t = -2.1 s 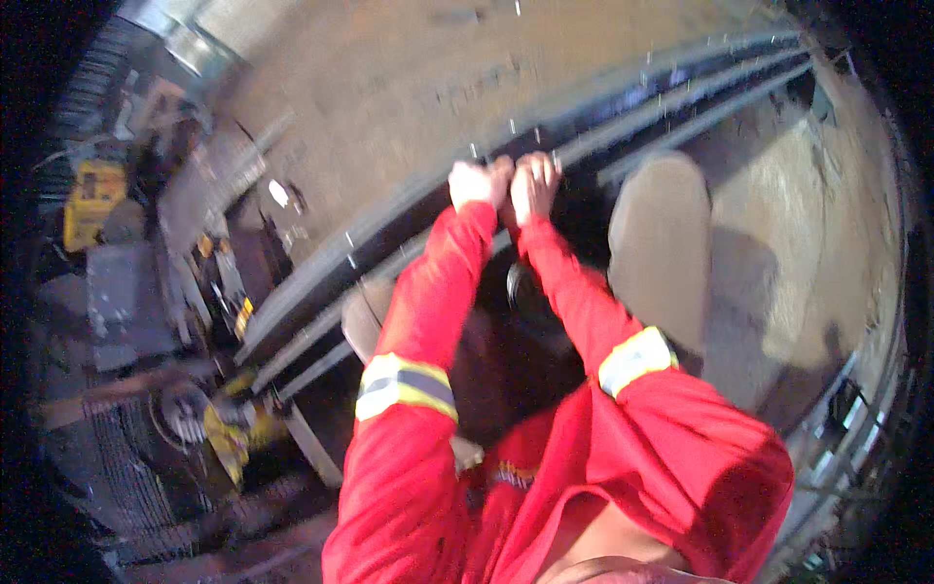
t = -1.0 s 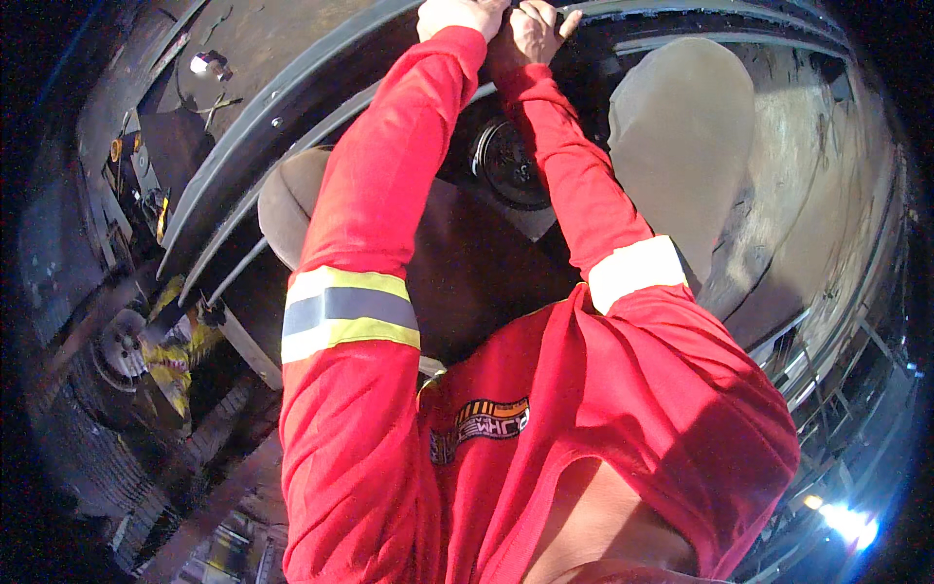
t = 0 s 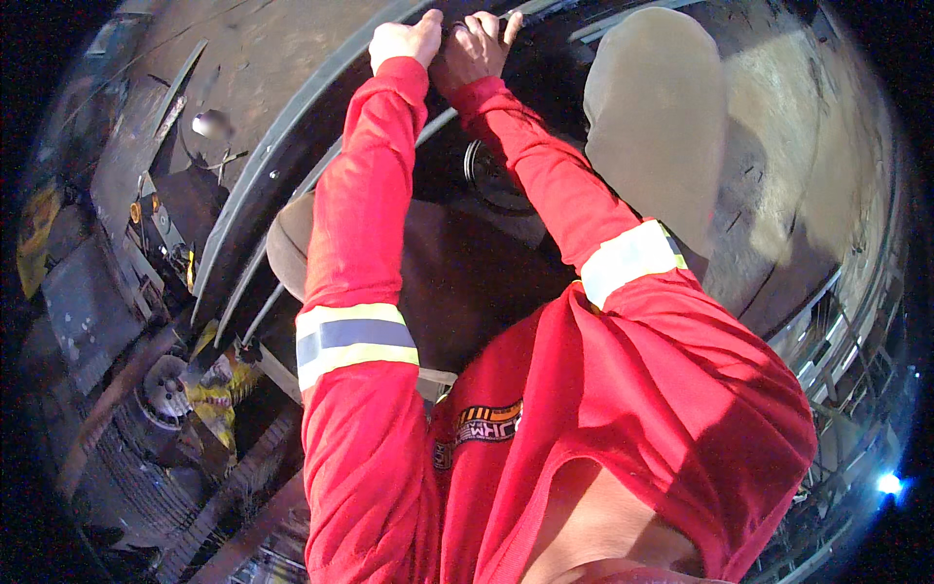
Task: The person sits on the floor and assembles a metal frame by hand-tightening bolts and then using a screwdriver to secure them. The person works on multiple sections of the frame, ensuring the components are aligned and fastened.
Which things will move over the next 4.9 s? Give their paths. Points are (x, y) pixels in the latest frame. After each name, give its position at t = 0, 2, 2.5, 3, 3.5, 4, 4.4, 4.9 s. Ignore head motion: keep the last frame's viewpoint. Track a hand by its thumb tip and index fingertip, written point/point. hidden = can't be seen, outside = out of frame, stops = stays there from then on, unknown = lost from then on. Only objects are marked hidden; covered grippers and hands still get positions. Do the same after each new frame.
left hand: (433, 17)/(400, 40) (449, 23)/(428, 51) (451, 19)/(420, 42) (464, 26)/(443, 46) (464, 35)/(441, 46) (424, 37)/(402, 43) (407, 28)/(381, 27) (400, 29)/(373, 21)
right hand: (439, 38)/(450, 39) (443, 40)/(452, 45) (451, 34)/(463, 26) (451, 48)/(469, 44) (448, 39)/(466, 43) (464, 28)/(483, 32) (460, 24)/(481, 21) (458, 31)/(475, 30)

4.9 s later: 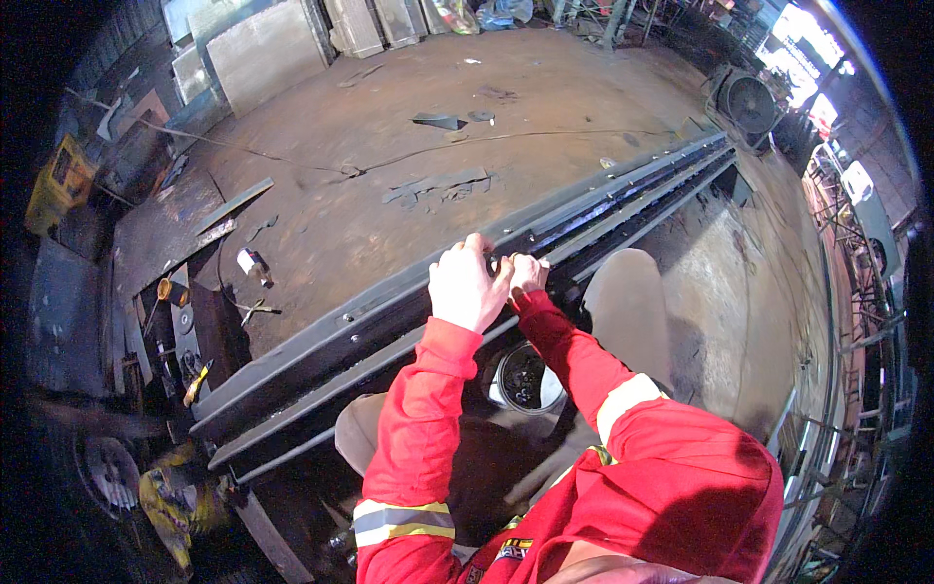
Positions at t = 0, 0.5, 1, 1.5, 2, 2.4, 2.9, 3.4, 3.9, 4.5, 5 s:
small metal socket tool: hidden (480, 255) (474, 258) (474, 254) (474, 250) (478, 255) (480, 251) (489, 260) (503, 265) (410, 323) (348, 337)
left hand: (502, 260)/(483, 249) (492, 252)/(478, 244) (476, 255)/(461, 249) (484, 247)/(470, 241) (468, 251)/(453, 247) (466, 248)/(454, 254) (464, 243)/(451, 252) (469, 239)/(453, 249) (478, 274)/(460, 288) (409, 334)/(407, 339) (353, 347)/(339, 353)
right hand: (494, 267)/(504, 268) (487, 264)/(492, 264) (481, 270)/(491, 264) (493, 271)/(497, 265) (489, 273)/(501, 265) (482, 275)/(509, 277) (480, 275)/(502, 262) (486, 275)/(503, 269) (498, 277)/(515, 280) (421, 354)/(424, 347) (378, 334)/(373, 318)

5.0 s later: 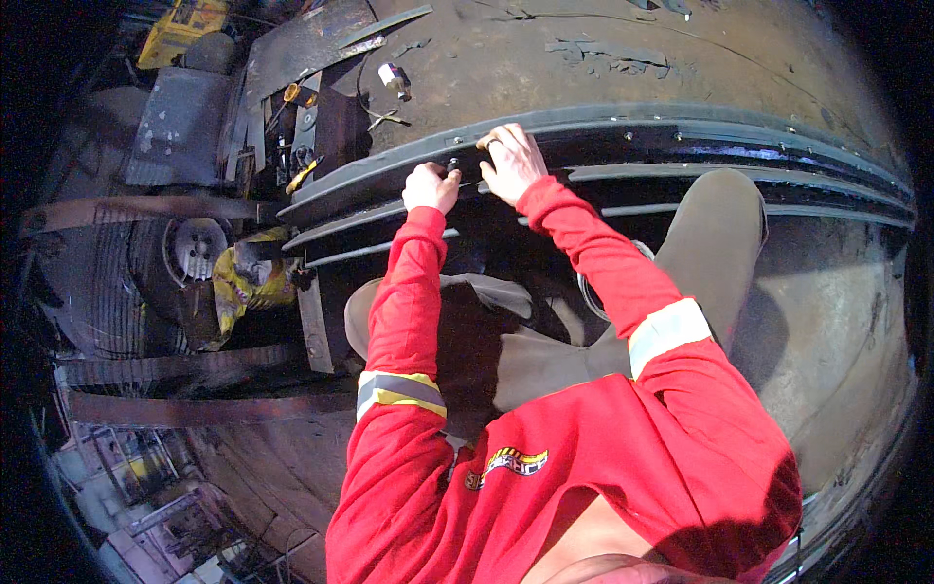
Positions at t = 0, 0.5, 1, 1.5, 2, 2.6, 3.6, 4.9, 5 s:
left hand: (454, 174)/(440, 176) (461, 174)/(441, 175) (457, 167)/(436, 176) (458, 169)/(430, 173) (465, 163)/(444, 166) (471, 153)/(456, 152) (472, 157)/(448, 162) (461, 167)/(441, 176) (462, 172)/(437, 175)
right hand: (480, 169)/(480, 152) (468, 184)/(470, 178) (464, 178)/(467, 180) (465, 173)/(467, 176) (481, 161)/(486, 164) (489, 141)/(500, 143) (483, 157)/(486, 161) (471, 175)/(473, 179) (471, 176)/(474, 180)

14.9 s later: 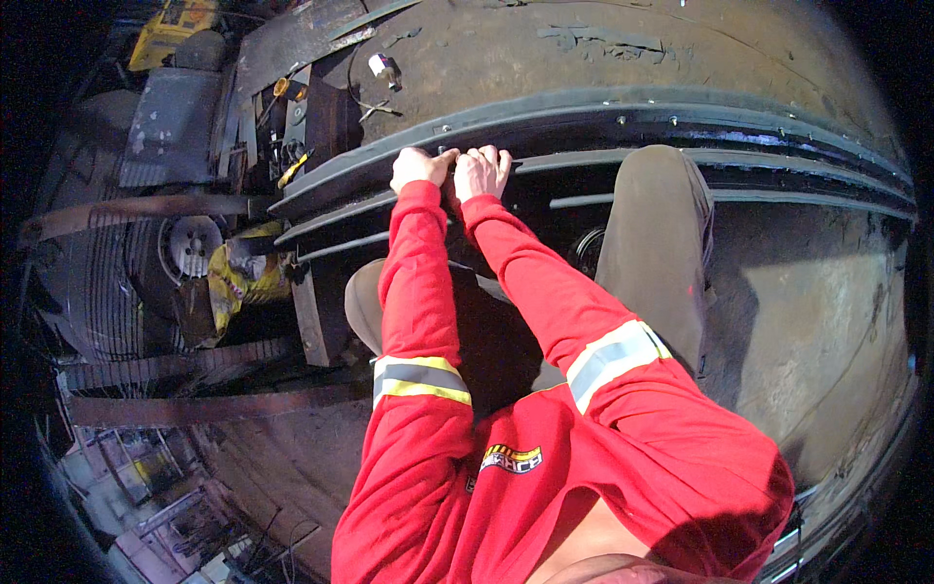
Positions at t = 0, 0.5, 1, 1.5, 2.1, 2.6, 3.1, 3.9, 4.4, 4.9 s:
small metal socket tool: (442, 150) (445, 151) (434, 171) (442, 151) stops
left hand: (454, 154)/(426, 166) (451, 154)/(430, 166) (440, 178)/(418, 189) (449, 157)/(430, 167) (453, 157)/(430, 158) (450, 162)/(427, 154) (437, 166)/(422, 164) (445, 173)/(426, 165) (445, 163)/(426, 176) (445, 164)/(424, 170)
right hand: (460, 160)/(462, 165) (459, 163)/(462, 168) (441, 196)/(450, 184) (452, 173)/(453, 168) (430, 137)/(450, 133) (426, 143)/(442, 137) (425, 148)/(443, 138) (422, 149)/(436, 140) (425, 149)/(438, 142) (456, 174)/(450, 143)

